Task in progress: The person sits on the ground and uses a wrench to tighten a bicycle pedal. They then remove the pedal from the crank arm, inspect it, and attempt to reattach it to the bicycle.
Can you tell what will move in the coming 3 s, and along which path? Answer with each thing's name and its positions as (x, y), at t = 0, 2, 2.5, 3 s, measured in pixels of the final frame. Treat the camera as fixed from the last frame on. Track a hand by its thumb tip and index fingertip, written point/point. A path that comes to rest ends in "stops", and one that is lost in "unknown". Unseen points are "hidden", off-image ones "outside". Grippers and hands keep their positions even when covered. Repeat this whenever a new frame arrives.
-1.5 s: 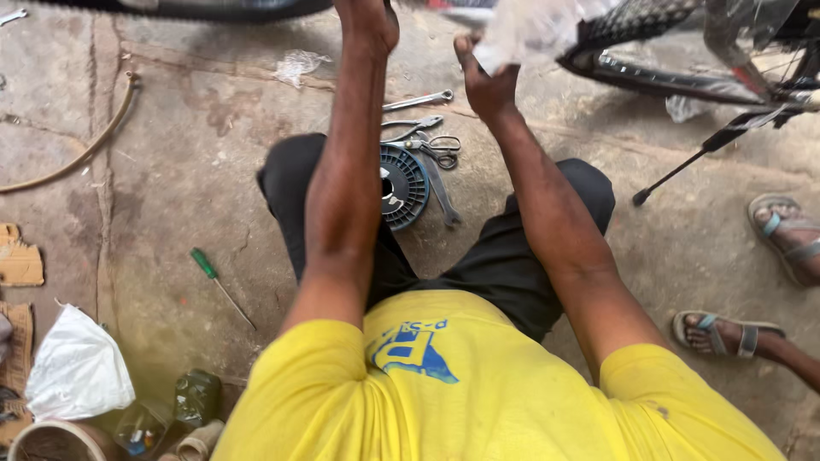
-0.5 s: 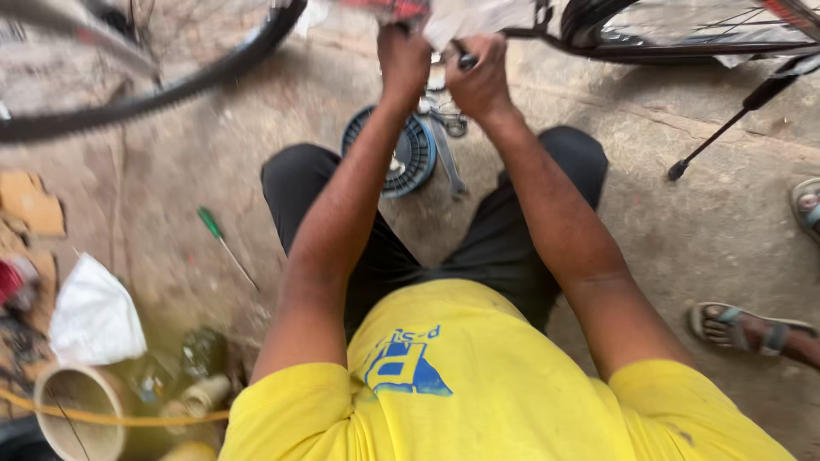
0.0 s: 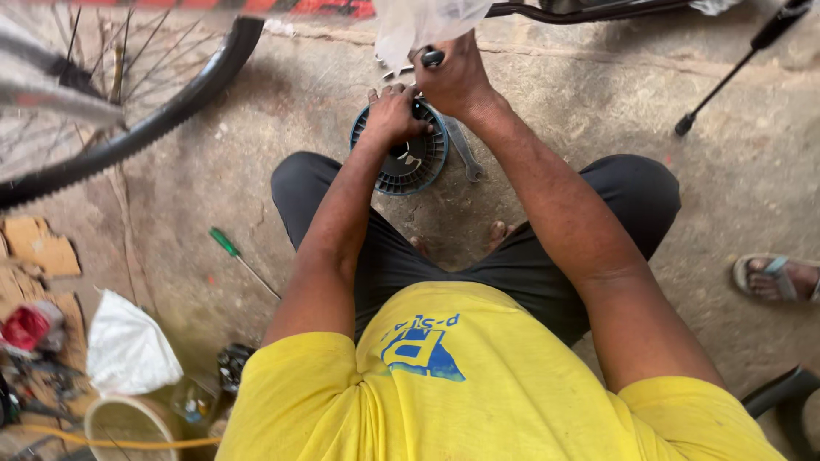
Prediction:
bicycle: (372, 10) (84, 122) (53, 113) outside
blue plastic spool: (402, 151) (458, 251) stops
left hand: (430, 132)/(418, 92) (386, 47)/(384, 59) (390, 49)/(376, 31) (377, 50)/(366, 35)

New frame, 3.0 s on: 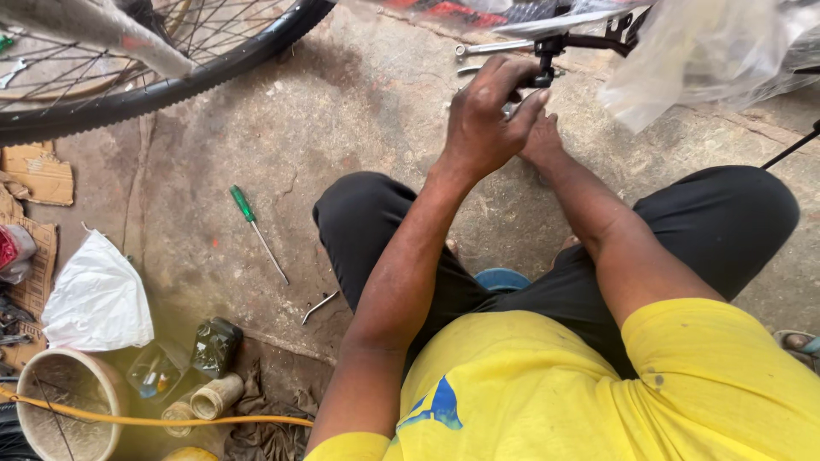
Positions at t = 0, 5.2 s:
bicycle: (512, 19) (224, 125)
white plastic carrier bag: (685, 58) (611, 169)
left hand: (541, 88)/(534, 69) (527, 128)/(517, 112)
right hand: (491, 120)/(503, 92) (603, 177)/(584, 156)

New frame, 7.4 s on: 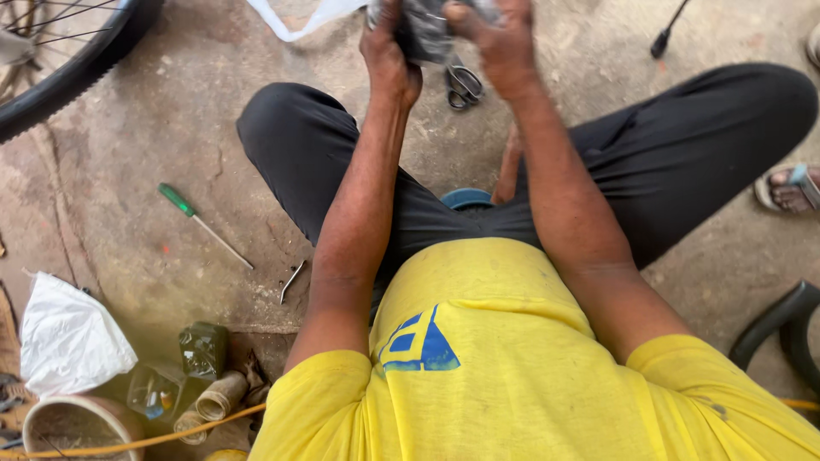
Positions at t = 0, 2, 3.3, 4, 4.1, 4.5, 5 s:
clear plastic pedal wrapper: (429, 26) (442, 58) (296, 58) stops
black bicycle pedal: hidden hidden (406, 18) (368, 25) (353, 24) (422, 26) (407, 19)
black bicycle pedal: hidden hidden (418, 37) (426, 99) (419, 89) (391, 82) (391, 82)
left hand: (382, 1)/outside (410, 13)/(416, 48) (353, 9)/(384, 5) (384, 10)/(391, 34) (366, 7)/(375, 24) outside outside
right hand: (450, 11)/(457, 3) outside (409, 62)/(421, 9) (424, 93)/(434, 87) (418, 82)/(424, 84) outside (449, 18)/outside

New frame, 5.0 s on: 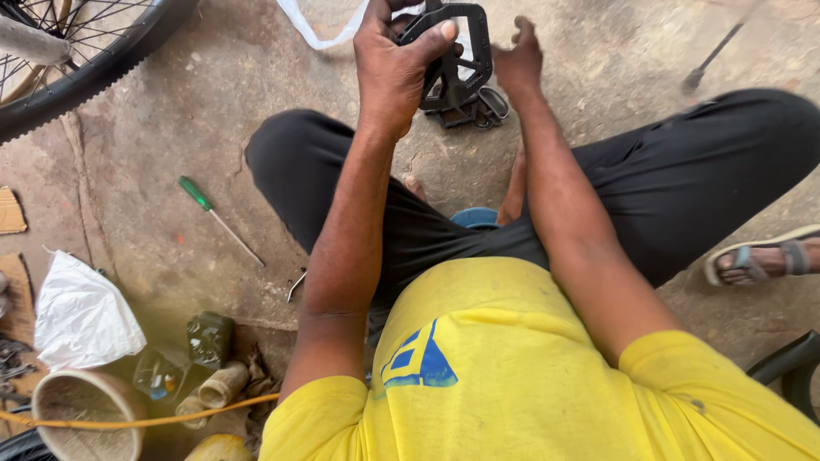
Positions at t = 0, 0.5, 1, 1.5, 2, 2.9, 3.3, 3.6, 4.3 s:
long flat steel wrench: hidden hidden (458, 2) (458, 2) (458, 2) hidden hidden hidden outside
left hand: (445, 30)/(424, 6) (445, 32)/(433, 2) (442, 30)/outside (454, 31)/outside (443, 23)/outside (438, 24)/outside (436, 25)/outside (436, 18)/outside (447, 21)/outside
right hand: (486, 43)/(511, 19) (389, 97)/(401, 63) (453, 94)/(465, 89) (447, 80)/(463, 66) (437, 79)/(453, 59) (441, 69)/(461, 59) (469, 85)/(493, 83) (473, 77)/(473, 83) outside

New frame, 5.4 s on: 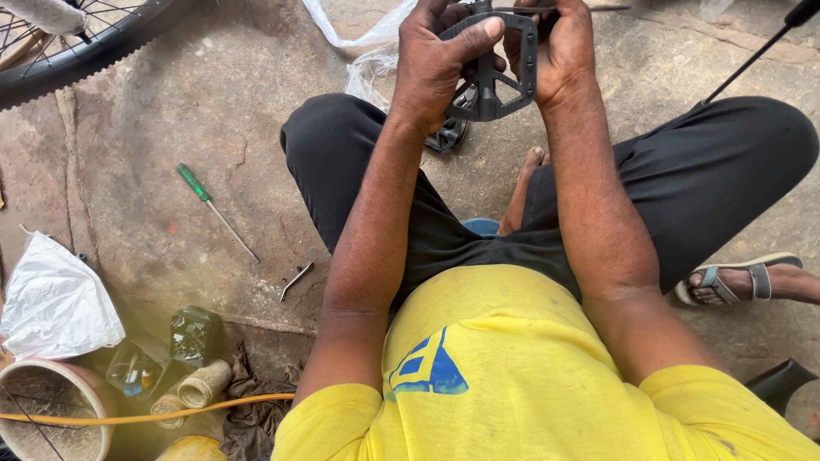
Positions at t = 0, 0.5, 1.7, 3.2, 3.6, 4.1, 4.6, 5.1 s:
long flat steel wrench: (564, 9) hidden hidden hidden (519, 10) (309, 29) hidden hidden
left hand: (491, 32)/outside (493, 27)/(486, 7) (493, 24)/(485, 2) (491, 24)/(485, 10) (490, 28)/(483, 11) (482, 21)/(484, 16) (488, 18)/(485, 11) (480, 27)/(479, 19)

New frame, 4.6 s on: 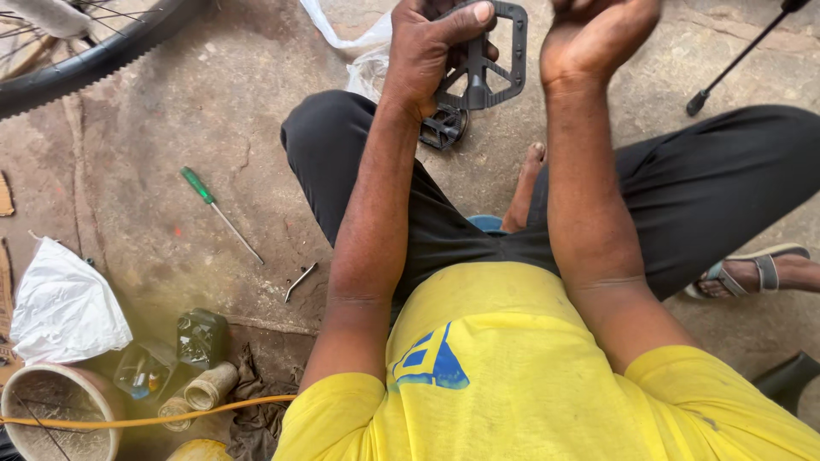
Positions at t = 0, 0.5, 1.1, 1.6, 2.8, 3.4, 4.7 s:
black bicycle pedal: (479, 54) (479, 60) (477, 61) (494, 87) (484, 88) (482, 82) (484, 81)
left hand: (482, 12)/(479, 5) (475, 22)/(473, 14) (471, 26)/outside (510, 102)/(493, 71) (464, 30)/(473, 36) (478, 38)/(476, 28) (459, 19)/(469, 7)

